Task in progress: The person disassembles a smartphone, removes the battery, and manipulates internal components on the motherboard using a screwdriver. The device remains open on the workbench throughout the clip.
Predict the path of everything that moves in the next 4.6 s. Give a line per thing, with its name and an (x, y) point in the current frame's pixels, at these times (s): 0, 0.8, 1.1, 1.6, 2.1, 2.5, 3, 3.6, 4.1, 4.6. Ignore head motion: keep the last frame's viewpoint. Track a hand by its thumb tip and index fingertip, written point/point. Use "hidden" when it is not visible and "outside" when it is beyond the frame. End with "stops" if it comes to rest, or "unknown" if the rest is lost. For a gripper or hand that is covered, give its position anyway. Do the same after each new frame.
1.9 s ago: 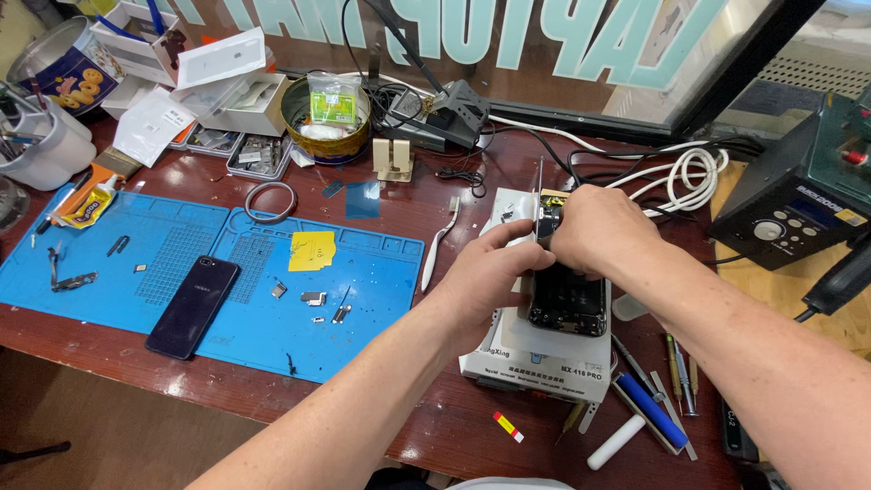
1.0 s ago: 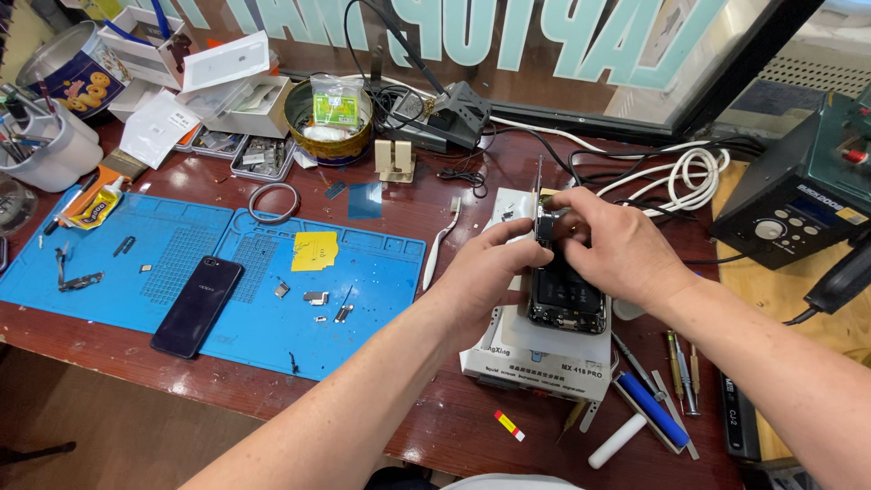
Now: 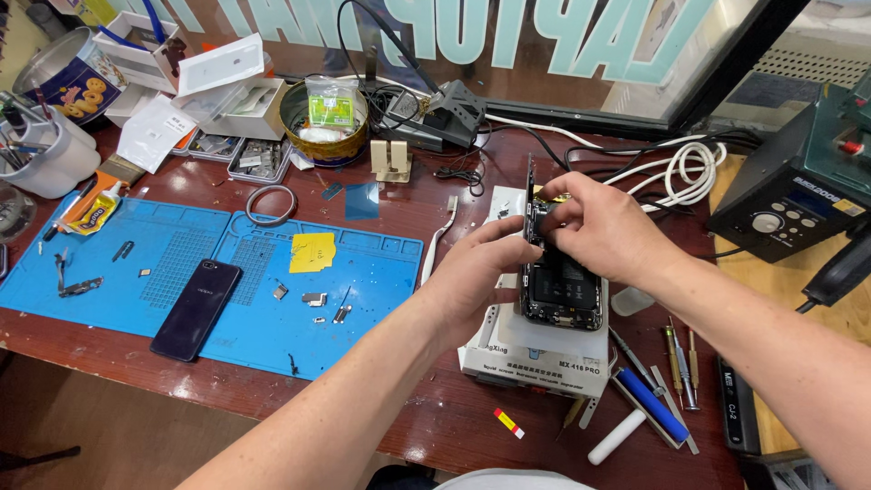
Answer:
black phone display panel: (528, 229) (528, 231) (527, 231) (526, 231) (529, 227) (531, 227) (528, 228) (526, 229) (510, 234) (503, 238)
left hand: (533, 250)/(539, 223) (533, 253)/(541, 224) (533, 252)/(538, 226) (531, 250)/(541, 225) (538, 252)/(539, 224) (536, 252)/(537, 223) (532, 253)/(541, 224) (528, 249)/(544, 225) (501, 239)/(518, 241) (499, 262)/(513, 229)
right hand: (556, 231)/(546, 195) (563, 243)/(547, 200) (556, 244)/(550, 227) (554, 234)/(553, 223) (553, 238)/(547, 210) (553, 248)/(538, 210) (551, 232)/(539, 201) (555, 230)/(547, 202) stops

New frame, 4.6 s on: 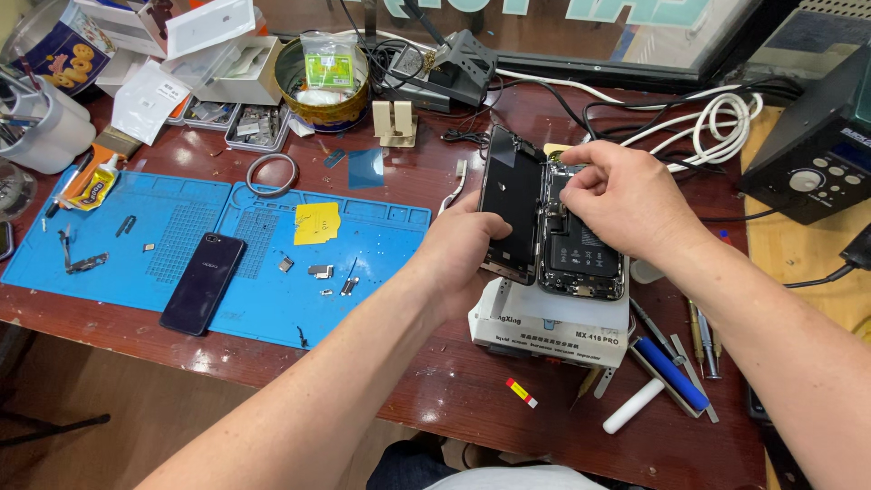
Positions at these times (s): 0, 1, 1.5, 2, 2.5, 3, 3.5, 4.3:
black phone display panel: (512, 203) (517, 204) (527, 200) stops
left hand: (507, 229)/(523, 193) (520, 229)/(534, 204) (535, 232)/(548, 200) (547, 230)/(554, 192) (550, 231)/(555, 187) stops
right hand: (569, 193)/(566, 163) (588, 165)/(585, 110) (582, 169)/(612, 127) (557, 156)/(551, 156) (568, 141)/(558, 151) (583, 159)/(582, 143) (563, 173)/(569, 172) (568, 163)/(575, 144)

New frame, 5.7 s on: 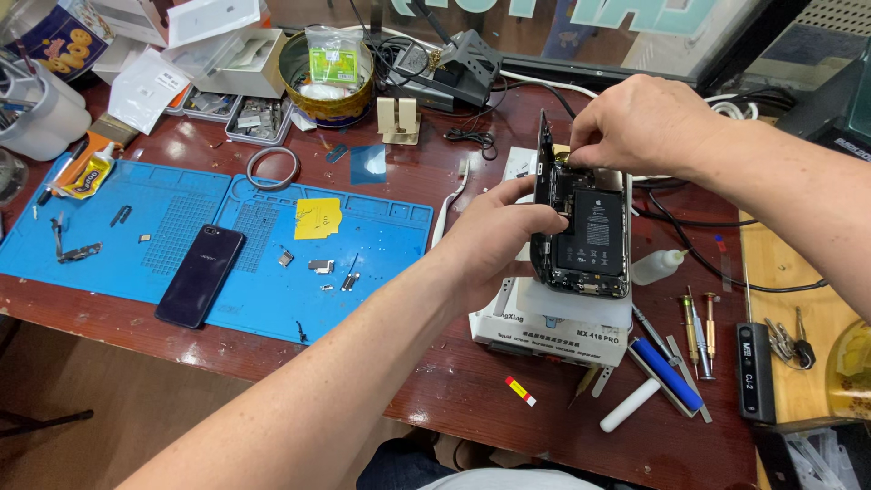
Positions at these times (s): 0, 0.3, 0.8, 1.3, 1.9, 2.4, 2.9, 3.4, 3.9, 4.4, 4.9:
black phone display panel: (543, 195) (540, 195) (541, 195) (540, 194) (542, 195) (446, 167) (248, 150) (230, 175) (179, 232) (167, 155) (167, 155)
left hand: (559, 226)/(559, 183) (558, 226)/(558, 182) (557, 226)/(558, 183) (559, 226)/(563, 187) (546, 228)/(560, 195) (440, 198)/(452, 177) (247, 166)/(249, 152) (217, 188)/(208, 173) (191, 218)/(174, 206) (426, 186)/(426, 167) (548, 236)/(537, 207)
right hand: (576, 162)/(580, 149) (575, 166)/(578, 152) (575, 172)/(577, 155) (577, 181)/(580, 164) (595, 141)/(605, 134) (600, 156)/(589, 144) (491, 186)/(487, 185) (516, 213)/(505, 204) (558, 239)/(546, 227) (595, 224)/(601, 210) (609, 208)/(601, 188)

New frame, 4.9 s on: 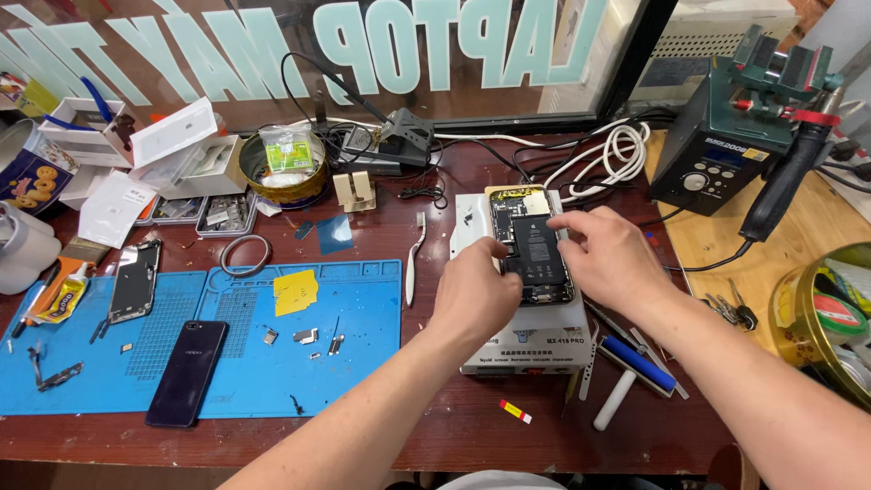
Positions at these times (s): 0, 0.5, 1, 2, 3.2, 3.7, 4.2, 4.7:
black L-shaped phone battery: (538, 252) (538, 252) (551, 254) (589, 250) (266, 254) (341, 235) (330, 239) (324, 228)
left hand: (512, 280)/(499, 252) (560, 317)/(509, 265) (561, 322)/(513, 254) (568, 330)/(517, 258) (242, 264)/(239, 257) (317, 242)/(318, 234) (310, 245)/(306, 246) (392, 254)/(390, 244)
right hand: (563, 245)/(554, 227) (565, 232)/(556, 224) (564, 232)/(563, 219) (575, 199)/(569, 198) (530, 266)/(512, 261) (520, 267)/(505, 266) (592, 252)/(574, 249) (643, 272)/(637, 260)

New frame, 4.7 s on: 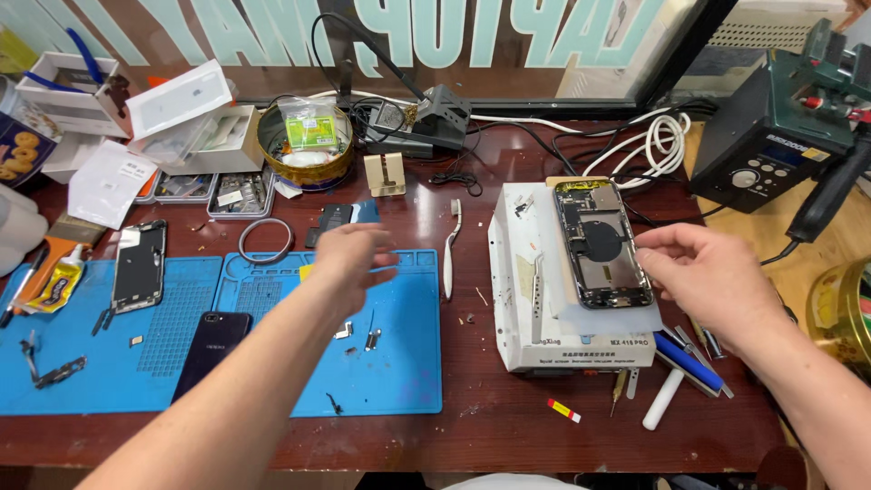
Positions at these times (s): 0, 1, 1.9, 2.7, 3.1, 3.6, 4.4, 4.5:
left hand: (388, 242)/(386, 231) (524, 291)/(508, 266) (509, 248)/(503, 244) (515, 262)/(504, 245) (518, 273)/(499, 232) (515, 274)/(499, 231) (516, 270)/(507, 251) (515, 269)/(507, 248)
right hand: (640, 257)/(634, 246) (564, 298)/(568, 277) (555, 258)/(553, 245) (550, 243)/(548, 223) (538, 225)/(527, 184) (536, 230)/(518, 192) (544, 236)/(535, 204) (542, 238)/(534, 205)

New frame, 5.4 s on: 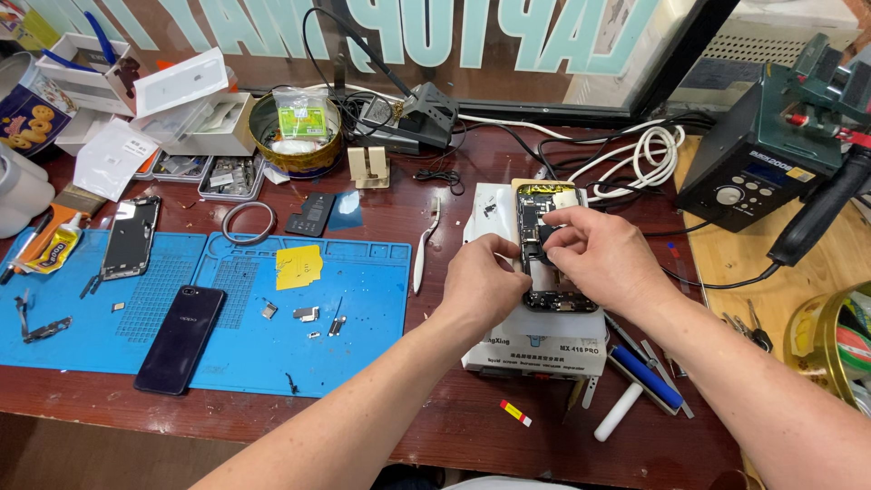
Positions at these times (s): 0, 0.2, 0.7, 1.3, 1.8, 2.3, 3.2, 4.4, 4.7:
left hand: (526, 284)/(516, 257) (525, 283)/(515, 257) (525, 282)/(516, 257) (528, 285)/(517, 260) (523, 289)/(517, 261) (534, 308)/(512, 284) (533, 310)/(516, 288) (533, 307)/(520, 291) (533, 305)/(515, 277)
right hand: (556, 252)/(547, 220) (557, 251)/(548, 221) (556, 250)/(547, 219) (554, 244)/(548, 211) (550, 237)/(537, 204) (556, 259)/(545, 246) (551, 300)/(552, 285) (559, 278)/(546, 257) (550, 236)/(545, 197)

